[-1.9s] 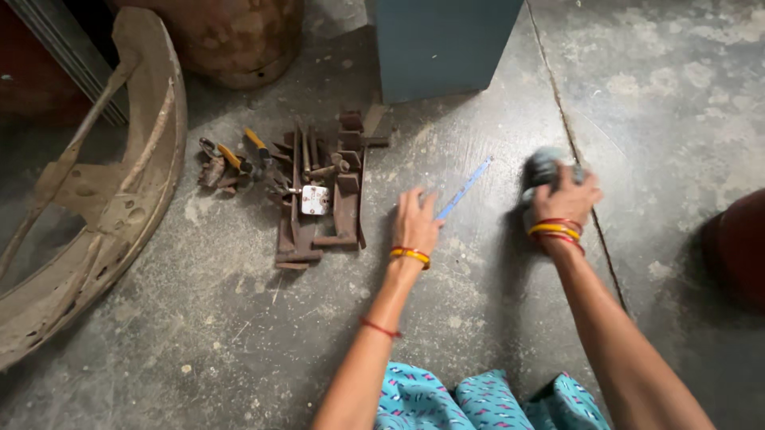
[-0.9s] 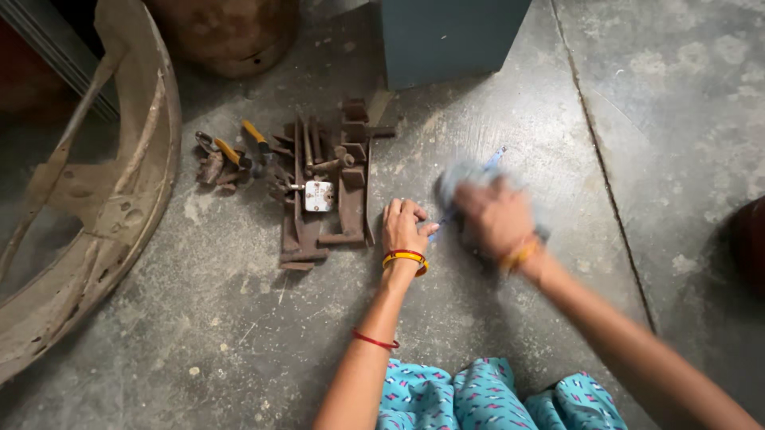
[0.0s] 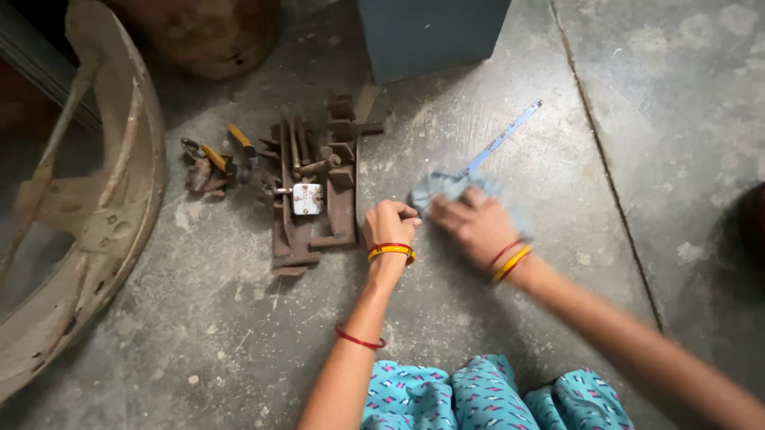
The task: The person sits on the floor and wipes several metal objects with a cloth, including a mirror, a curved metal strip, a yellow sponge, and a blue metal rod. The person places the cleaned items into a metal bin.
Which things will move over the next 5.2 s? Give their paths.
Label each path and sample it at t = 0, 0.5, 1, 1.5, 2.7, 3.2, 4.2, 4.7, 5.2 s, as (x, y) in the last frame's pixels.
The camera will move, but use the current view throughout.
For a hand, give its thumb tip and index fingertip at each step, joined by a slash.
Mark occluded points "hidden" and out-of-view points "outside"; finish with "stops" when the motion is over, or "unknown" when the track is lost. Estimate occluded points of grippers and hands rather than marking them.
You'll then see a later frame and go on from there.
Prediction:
grey-blue cloth: (464, 203) (571, 138) (478, 220) (567, 99) (486, 202) (538, 124) (464, 204) (577, 109) (491, 188)
blue hacksaw blade: (478, 161) (480, 167) (487, 168) (486, 164) (489, 159) (482, 169) (487, 164) (495, 162) (582, 98)
left hand: (416, 219)/(412, 212) (413, 220)/(410, 220) (427, 221)/(412, 219) (432, 216)/(417, 218) (427, 216)/(414, 216) (431, 221)/(421, 221) (427, 228)/(422, 224) (429, 225)/(423, 224) (476, 219)/(473, 220)
right hand: (466, 226)/(442, 207) (544, 158)/(539, 130) (464, 248)/(443, 225) (555, 122)/(540, 96) (466, 227)/(455, 207) (531, 139)/(521, 114) (455, 230)/(439, 206) (569, 118)/(582, 92) (523, 171)/(509, 170)

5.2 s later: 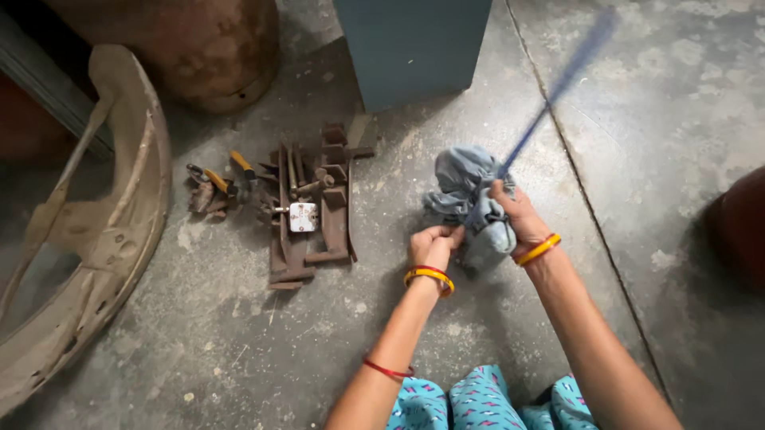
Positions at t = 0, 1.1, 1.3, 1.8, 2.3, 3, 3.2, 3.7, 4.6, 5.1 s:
grey-blue cloth: (471, 201) (503, 247) (509, 238) (516, 230) (466, 253) (445, 244) (449, 268) (489, 221) (439, 213) (433, 208)
blue hacksaw blade: (540, 117) (469, 139) (493, 135) (588, 152) stops
silver padlock: (301, 216) (301, 216) (301, 216) (297, 216) (292, 215) (364, 200) (405, 207) (428, 233) (425, 235) (426, 248)
left hand: (461, 231)/(459, 233) (383, 182)/(386, 186) (336, 214)/(337, 199) (307, 225)/(309, 204) (291, 233)/(287, 202) (334, 180)/(368, 175) (384, 194)/(399, 184) (410, 222)/(426, 214) (394, 222)/(420, 217) (418, 222)/(430, 214)
right hand: (498, 184)/(487, 184) (508, 220)/(506, 220) (528, 212)/(525, 216) (547, 205)/(530, 207) (488, 215)/(477, 224) (443, 221)/(438, 220) (434, 254)/(439, 240) (479, 215)/(486, 197) (428, 209)/(444, 186) (435, 200)/(451, 189)

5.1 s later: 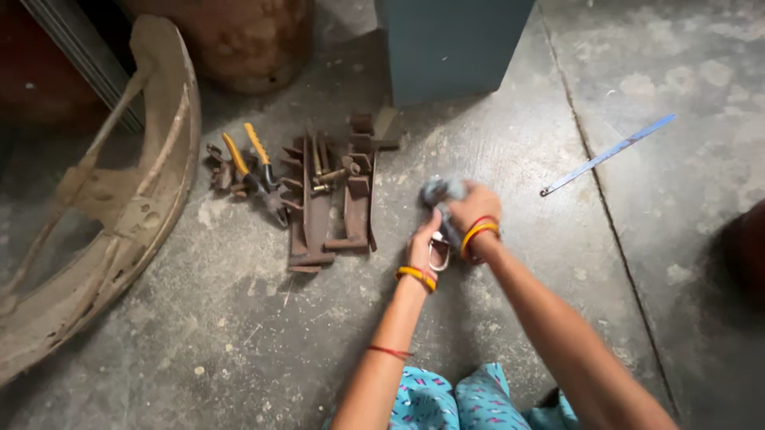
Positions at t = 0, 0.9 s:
grey-blue cloth: (447, 205) (470, 203)
silver padlock: (439, 244) (447, 211)
left hand: (433, 218)/(444, 211) (458, 236)/(430, 190)
right hand: (450, 198)/(466, 189) (467, 200)/(477, 185)

